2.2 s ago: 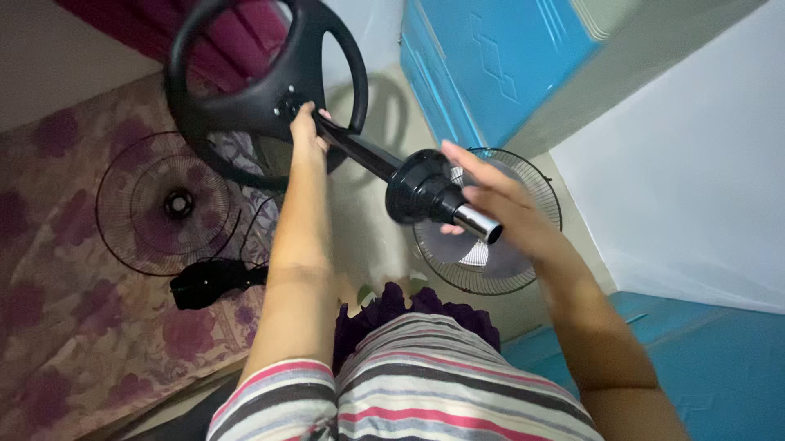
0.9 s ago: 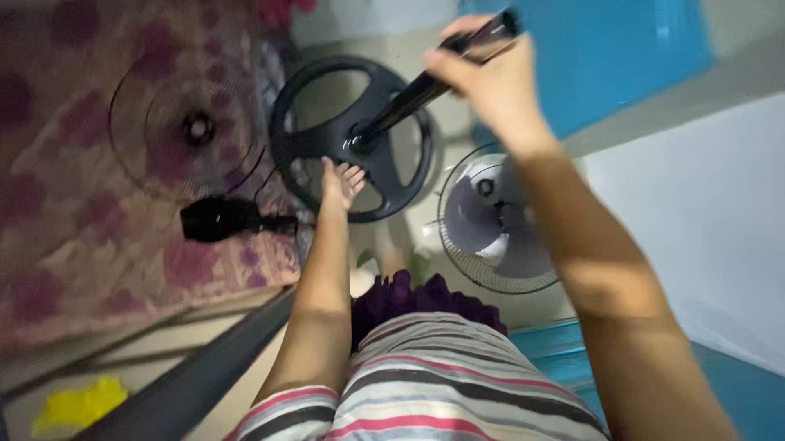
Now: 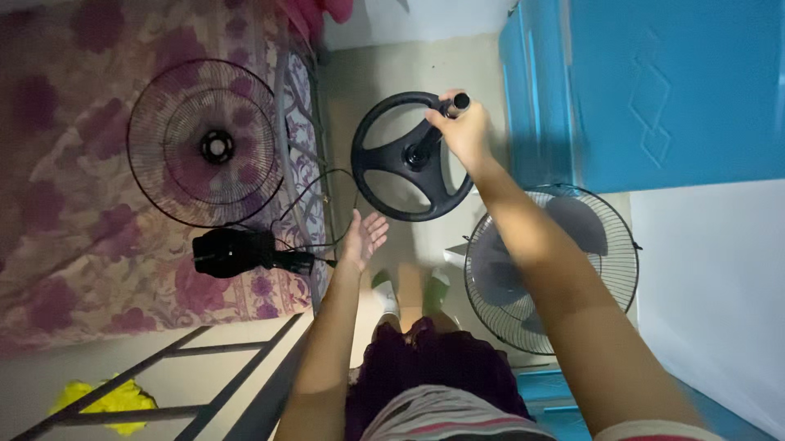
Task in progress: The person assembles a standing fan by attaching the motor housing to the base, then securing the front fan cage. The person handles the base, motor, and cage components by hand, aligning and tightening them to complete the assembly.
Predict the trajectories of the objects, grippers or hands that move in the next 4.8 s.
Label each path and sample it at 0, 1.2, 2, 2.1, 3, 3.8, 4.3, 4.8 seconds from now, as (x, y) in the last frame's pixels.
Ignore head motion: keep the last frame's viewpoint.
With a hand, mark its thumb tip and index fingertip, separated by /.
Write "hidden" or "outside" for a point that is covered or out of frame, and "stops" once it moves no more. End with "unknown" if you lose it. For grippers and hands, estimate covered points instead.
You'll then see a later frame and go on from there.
black round fan base with pole: (416, 154) (418, 149) (424, 182) stops
left hand: (353, 211)/(376, 214) (359, 219)/(378, 219) (348, 225)/(366, 223) (348, 224)/(367, 222) (316, 194)/(339, 188) (305, 201)/(326, 193) stops
right hand: (430, 114)/(442, 102) (424, 166)/(433, 151) (439, 208)/(450, 188) (441, 215)/(452, 195) (519, 218)/(512, 206) (548, 215)/(540, 201) (551, 208)/(542, 194) (549, 206)/(540, 192)

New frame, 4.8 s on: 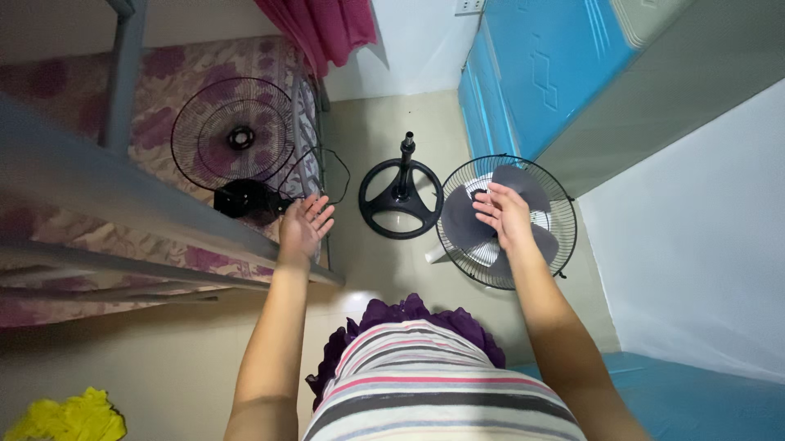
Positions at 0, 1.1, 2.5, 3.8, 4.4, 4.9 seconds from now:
black fan motor housing: (248, 200) (248, 200) (248, 200) (234, 284) (209, 276) (295, 189)
left hand: (297, 202)/(315, 197) (304, 200)/(319, 193) (359, 219)/(366, 217) (292, 281)/(294, 290) (283, 285)/(276, 292) (346, 252)/(321, 242)
right hand: (496, 194)/(489, 186) (494, 196)/(485, 189) (444, 219)/(436, 217) (381, 282)/(374, 278) (389, 270)/(383, 268) (375, 251)/(370, 236)

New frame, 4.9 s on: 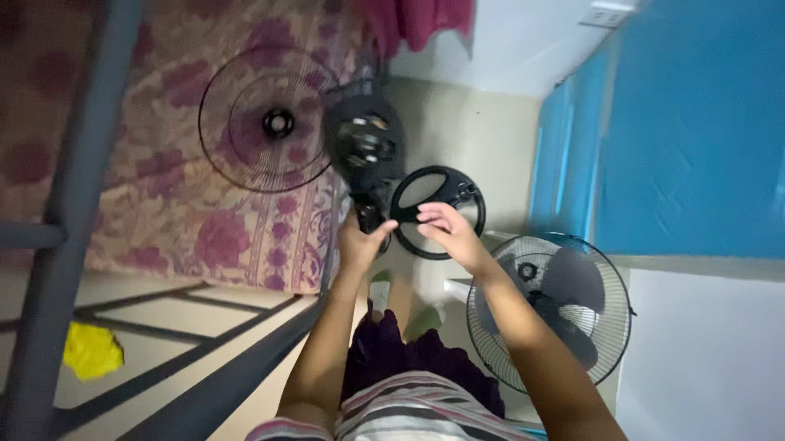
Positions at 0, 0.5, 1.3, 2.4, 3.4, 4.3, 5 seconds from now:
black fan motor housing: (363, 142) (586, 182) (712, 252) (671, 193) (644, 182) (679, 188) outside
left hand: (394, 223)/(369, 204) (466, 225)/(454, 191) (518, 180)/(572, 37) (524, 149)/(541, 34) (530, 153)/(499, 76) (526, 155)/(523, 48) (672, 185)/(711, 82)
right hand: (424, 230)/(422, 212) (487, 207)/(475, 184) (518, 239)/(543, 187) (486, 230)/(490, 216) (513, 195)/(525, 183) (506, 216)/(512, 200) (488, 216)/(494, 185)

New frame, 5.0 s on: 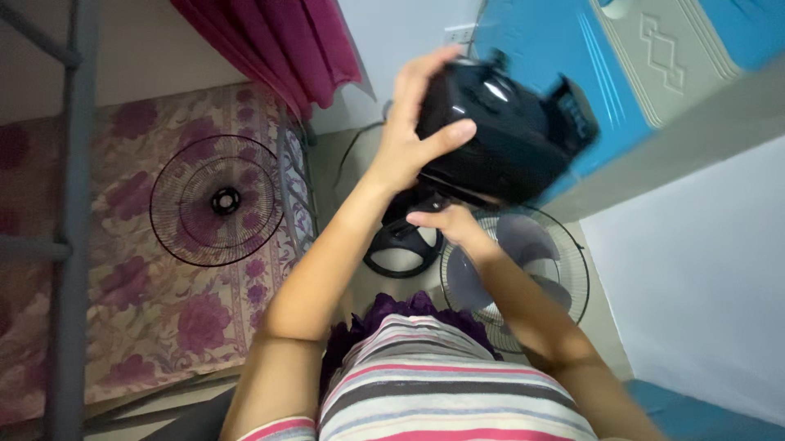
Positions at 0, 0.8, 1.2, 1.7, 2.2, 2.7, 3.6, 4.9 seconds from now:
black fan motor housing: (497, 135) (637, 157) (626, 136) (651, 144) (655, 149) (657, 152) (654, 149) (604, 184)
left hand: (463, 128)/(450, 60) (434, 219)/(434, 168) (494, 224)/(484, 159) (496, 208)/(463, 184) (483, 223)/(448, 151) (475, 220)/(436, 178) (473, 220)/(441, 181) (451, 200)/(435, 166)
right hand: (413, 219)/(410, 194) (479, 209)/(482, 164) (521, 203)/(509, 161) (511, 212)/(506, 165) (500, 213)/(497, 166) (492, 215)/(491, 169) (486, 215)/(485, 171) (464, 213)/(472, 175)

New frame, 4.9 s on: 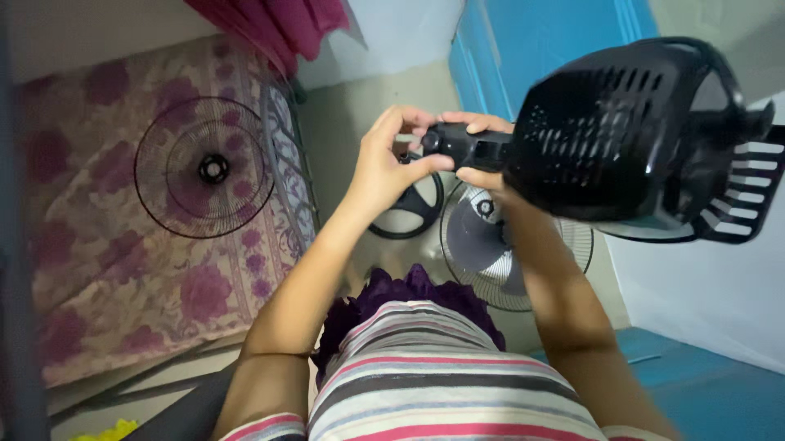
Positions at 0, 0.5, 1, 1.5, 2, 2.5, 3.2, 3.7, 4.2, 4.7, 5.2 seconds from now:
black round fan base with pole: (407, 200) (407, 200) (389, 199) (390, 191) (407, 156) (417, 134) (359, 201) (312, 233) (311, 208) (332, 203) (358, 188)
black fan motor housing: (619, 137) (610, 128) (570, 114) (578, 140) (638, 162) outside outside outside outside (770, 161) (706, 93)
left hand: (447, 162)/(428, 124) (378, 193)/(368, 180) (392, 210)/(376, 183) (396, 192)/(390, 184) (427, 149)/(421, 121) (461, 100)/(453, 76) (479, 169)/(487, 135) (499, 200)/(495, 172) (512, 211)/(510, 182) (496, 215)/(504, 192) (483, 184)/(484, 164)
right hand: (462, 176)/(470, 133) (453, 165)/(466, 127) (467, 158)/(475, 128) (488, 168)/(499, 140) (510, 184)/(523, 151) (584, 170)/(607, 128) (604, 170)/(614, 126) (665, 189)/(676, 146) (666, 219)/(681, 174) (578, 218)/(586, 175) (535, 174)/(534, 135)

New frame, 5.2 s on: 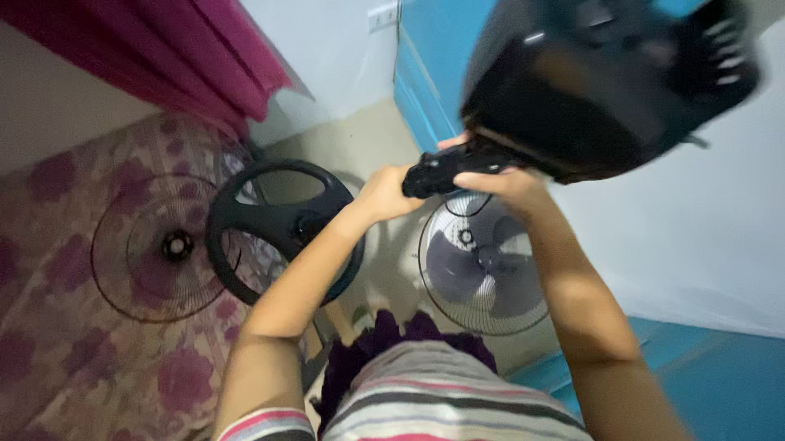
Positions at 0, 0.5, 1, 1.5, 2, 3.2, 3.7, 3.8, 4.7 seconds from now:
black round fan base with pole: (302, 228) (311, 195) (359, 199) (393, 242) (385, 250) (371, 218) (373, 225) stops
black fan motor housing: (589, 80) (542, 55) (379, 63) (334, 200) (338, 196) (348, 164) (351, 140) (354, 140) (354, 115)
left hand: (425, 200)/(423, 181) (418, 157)/(418, 137) (394, 166)/(389, 145) (374, 221)/(365, 206) (373, 223)/(363, 211) (350, 193)/(348, 191) (358, 178)/(357, 159) (350, 167)/(353, 171) (355, 177)/(357, 162)
right hand: (461, 182)/(452, 146) (444, 125)/(441, 88) (396, 138)/(386, 125) (375, 213)/(371, 200) (373, 206)/(369, 196) (370, 190)/(374, 184) (368, 159)/(367, 142) (370, 156)/(374, 142) (372, 156)/(381, 140)

